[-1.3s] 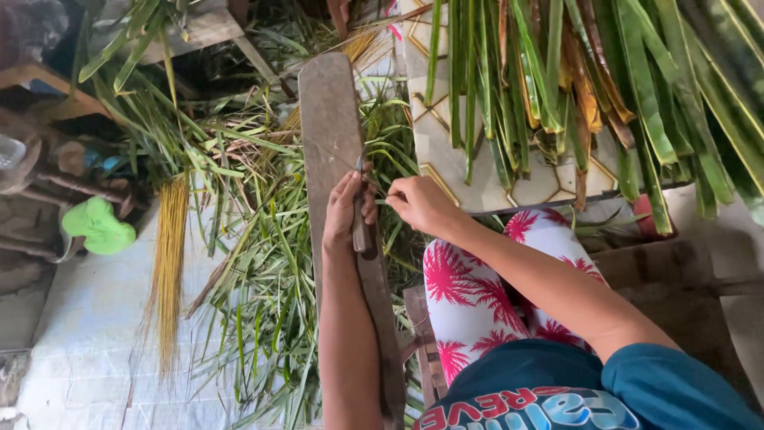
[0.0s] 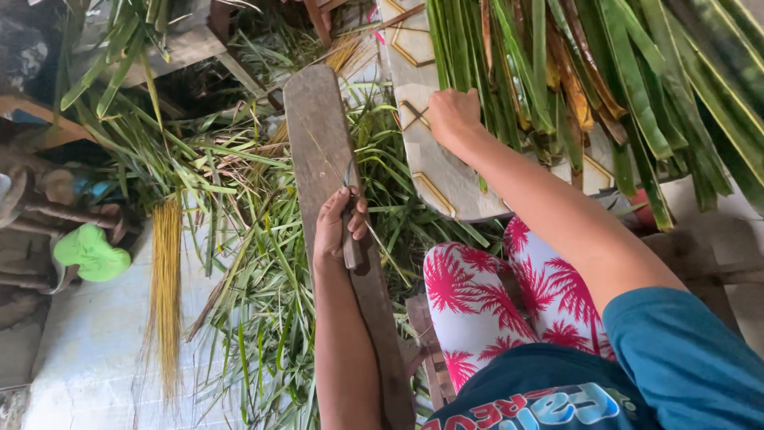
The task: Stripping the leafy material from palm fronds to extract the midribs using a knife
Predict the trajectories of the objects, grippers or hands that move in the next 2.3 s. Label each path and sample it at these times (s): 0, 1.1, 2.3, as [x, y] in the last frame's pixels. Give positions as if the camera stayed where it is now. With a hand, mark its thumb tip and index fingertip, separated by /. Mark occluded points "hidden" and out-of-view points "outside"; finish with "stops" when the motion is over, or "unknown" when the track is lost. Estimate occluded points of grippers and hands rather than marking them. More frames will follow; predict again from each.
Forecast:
thin palm midrib: [359, 216] [353, 203] [353, 201]
right hand: [443, 120]/[442, 126] [481, 86]/[548, 33] [452, 99]/[491, 34]

